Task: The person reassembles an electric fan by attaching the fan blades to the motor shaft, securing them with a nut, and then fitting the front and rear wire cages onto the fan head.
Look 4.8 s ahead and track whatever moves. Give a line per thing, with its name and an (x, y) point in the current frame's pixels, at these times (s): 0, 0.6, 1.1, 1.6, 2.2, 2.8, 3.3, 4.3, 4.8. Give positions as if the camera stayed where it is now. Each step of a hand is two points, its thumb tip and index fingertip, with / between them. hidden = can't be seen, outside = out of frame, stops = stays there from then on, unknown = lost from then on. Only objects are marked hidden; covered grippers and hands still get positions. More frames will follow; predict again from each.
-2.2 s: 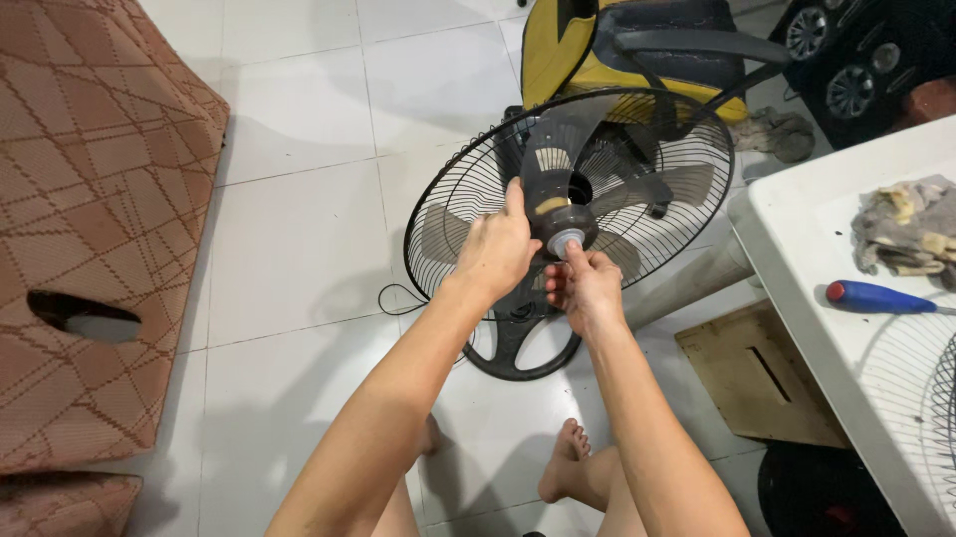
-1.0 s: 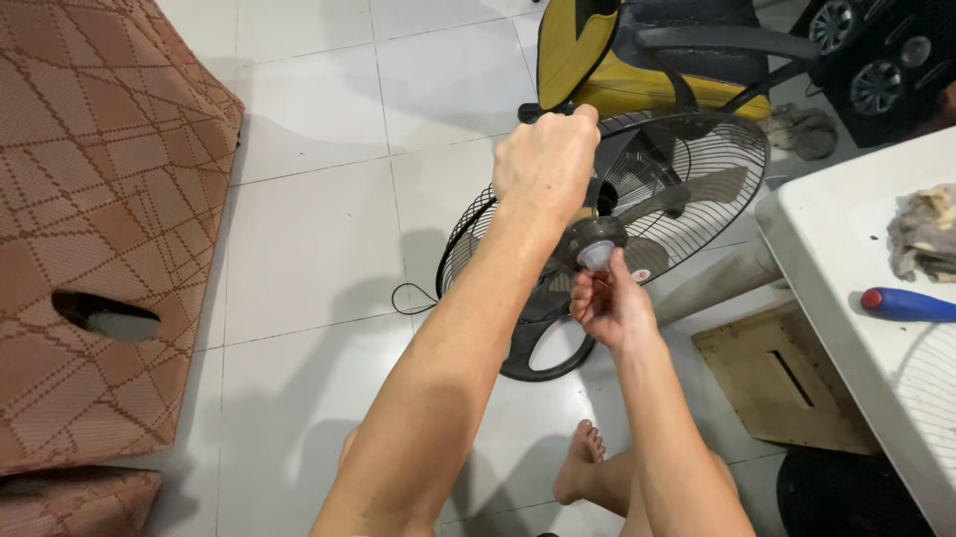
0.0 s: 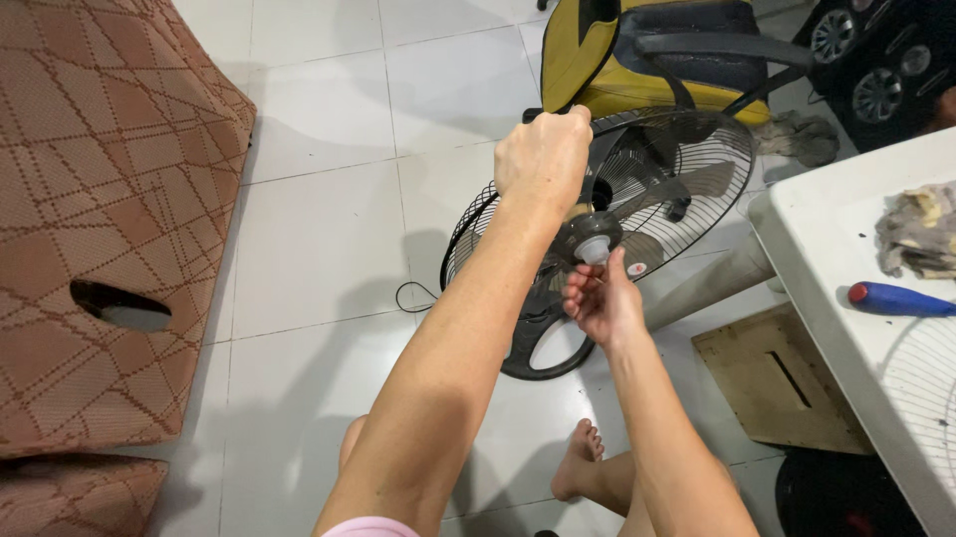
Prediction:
right hand: (615, 248)/(585, 270) (614, 250)/(599, 265) (585, 254)/(600, 263) (597, 253)/(587, 275) (579, 257)/(603, 247) (594, 242)/(588, 264) (575, 261)/(603, 252) (609, 244)/(585, 269) (580, 251)/(603, 259)

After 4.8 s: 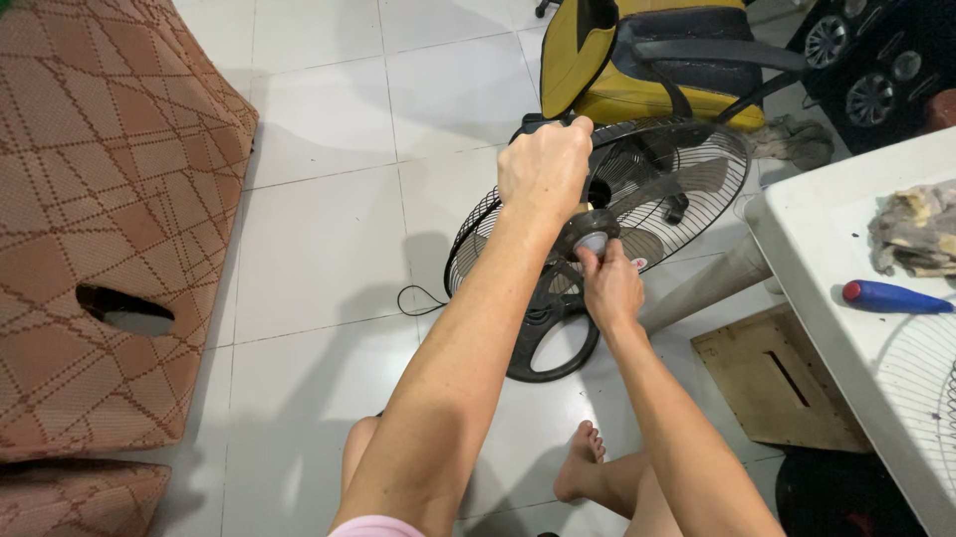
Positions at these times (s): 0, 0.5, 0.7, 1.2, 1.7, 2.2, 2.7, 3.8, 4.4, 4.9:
left hand: (573, 149)/(580, 141) (570, 147)/(574, 141) (567, 142)/(570, 137) (576, 150)/(581, 143) (566, 142)/(571, 140) (571, 145)/(575, 140) (568, 145)/(572, 142) (565, 145)/(571, 140) (568, 151)/(575, 142) (594, 171)/(572, 136)
right hand: (580, 250)/(601, 258) (577, 258)/(605, 248) (606, 241)/(580, 266) (581, 255)/(606, 249) (608, 244)/(572, 269) (578, 251)/(601, 255) (601, 241)/(575, 270) (587, 239)/(589, 262) (577, 251)/(604, 257) (587, 261)/(595, 268)

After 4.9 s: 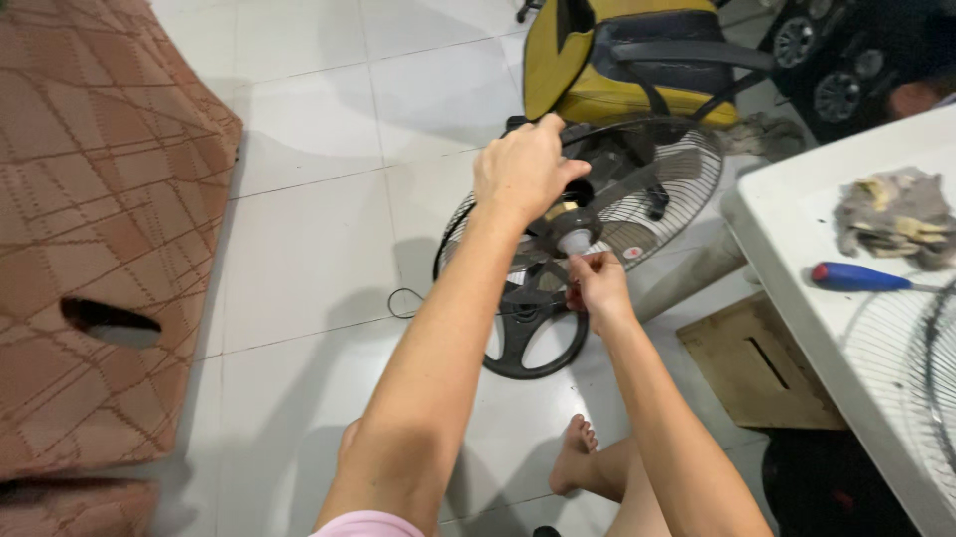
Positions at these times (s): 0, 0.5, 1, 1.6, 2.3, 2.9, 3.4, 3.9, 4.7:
front wire cage with URBAN badge: (934, 365) (934, 365) outside (950, 328) (715, 348) (725, 382) (706, 325) (656, 263) (612, 280)
left hand: (574, 167)/(553, 134) (545, 214)/(536, 168) (573, 323)/(572, 303) (600, 351)/(594, 335) (477, 303)/(505, 309) (511, 295)/(527, 308) (535, 230)/(550, 201) (519, 166)/(492, 153) (482, 148)/(471, 144)
right hand: (572, 256)/(580, 263) (836, 316)/(901, 299) (940, 407)/(944, 391) outside (949, 432)/(914, 452) (878, 463)/(818, 448) (789, 376)/(718, 341) (722, 283)/(682, 272) (681, 278)/(649, 263)

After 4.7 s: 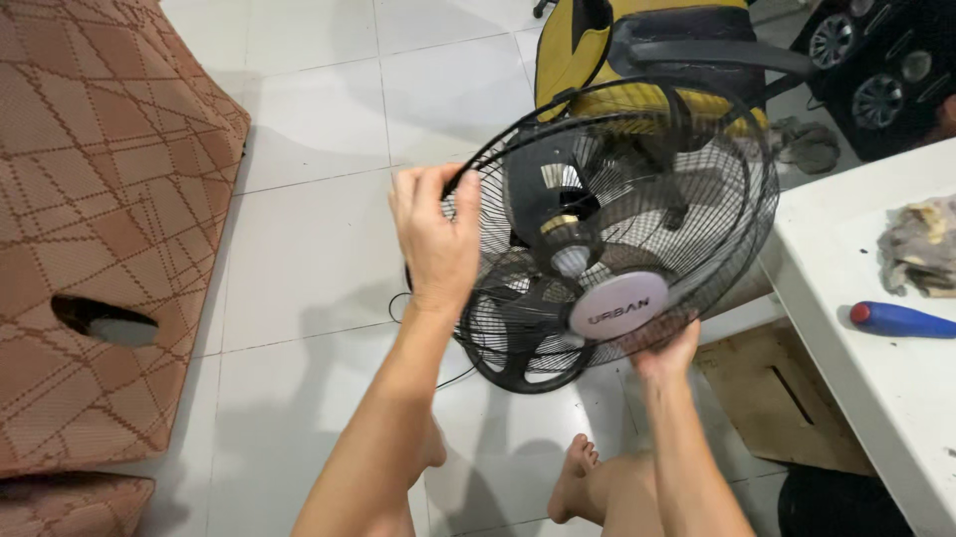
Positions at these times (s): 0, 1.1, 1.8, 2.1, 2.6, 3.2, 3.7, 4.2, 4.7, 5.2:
front wire cage with URBAN badge: (618, 306) (638, 339) (593, 366) (614, 400) (628, 349) (626, 342) (615, 331) (607, 313) stops
left hand: (472, 178)/(460, 172) (496, 184)/(508, 205) (482, 233)/(480, 222) (414, 349)/(431, 342) (475, 369)/(508, 369) (476, 377)/(500, 385) (470, 357)/(491, 356) (485, 334)/(488, 326) (504, 343)/(499, 332) (510, 351)/(504, 338)
right hand: (694, 306)/(660, 288) (806, 279)/(780, 273) (665, 188)/(655, 177) (693, 149)/(685, 153) (662, 85)/(666, 78) (638, 93)/(634, 94) (642, 100)/(634, 102) (646, 106)/(636, 110) (639, 103)/(627, 101) (638, 105)/(626, 106)

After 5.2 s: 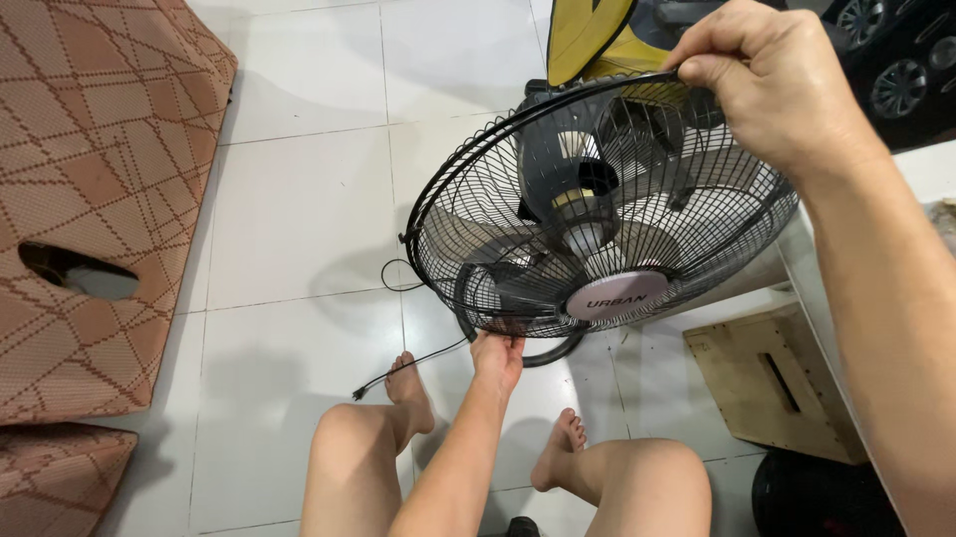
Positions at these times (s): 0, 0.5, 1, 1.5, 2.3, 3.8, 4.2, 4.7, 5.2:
front wire cage with URBAN badge: (617, 295) (620, 298) (618, 297) (618, 300) (611, 302) (604, 308) (599, 308) (597, 309) (591, 309)
left hand: (504, 326)/(499, 313) (509, 325)/(508, 315) (502, 324)/(499, 313) (503, 326)/(502, 316) (483, 312)/(497, 307) (411, 227)/(412, 217) (406, 232)/(407, 221) (402, 231)/(403, 223) (394, 230)/(397, 222)
right hand: (681, 64)/(668, 65) (684, 72)/(678, 67) (684, 59)/(675, 59) (673, 61)/(668, 57) (675, 84)/(670, 75) (670, 87)/(671, 79) (662, 92)/(663, 84) (674, 88)/(664, 83) (903, 117)/(898, 120)

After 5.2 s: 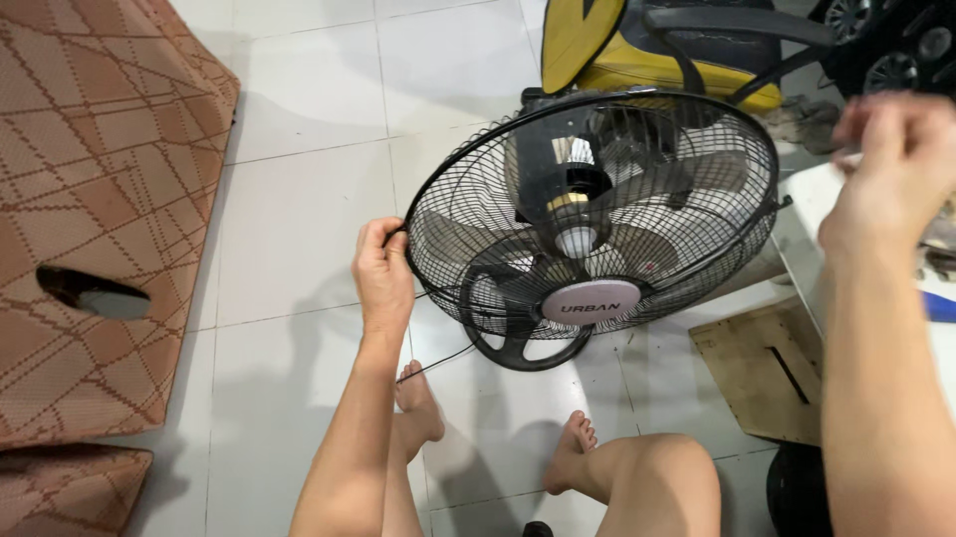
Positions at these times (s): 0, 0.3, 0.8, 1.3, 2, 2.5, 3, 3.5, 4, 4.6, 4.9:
front wire cage with URBAN badge: (590, 303) (592, 293) (587, 295) (589, 293) (596, 295) (603, 299) (621, 307) (591, 332) (445, 395) (421, 434) (428, 449)
left hand: (397, 234)/(400, 227) (400, 225)/(402, 220) (396, 224)/(399, 218) (400, 226)/(402, 221) (402, 225)/(404, 218) (394, 227)/(396, 218) (381, 254)/(379, 244) (373, 315)/(376, 311) (378, 376)/(390, 366) (409, 398)/(423, 387) (402, 409)/(424, 386)
right hand: (874, 104)/(869, 107) (797, 206)/(796, 201) (685, 278)/(676, 269) (666, 268)/(663, 259) (638, 291)/(636, 289) (653, 285)/(645, 282) (711, 296)/(694, 282) (781, 300)/(769, 300) (753, 390)/(761, 360) (746, 506)/(747, 477) (779, 495)/(764, 494)

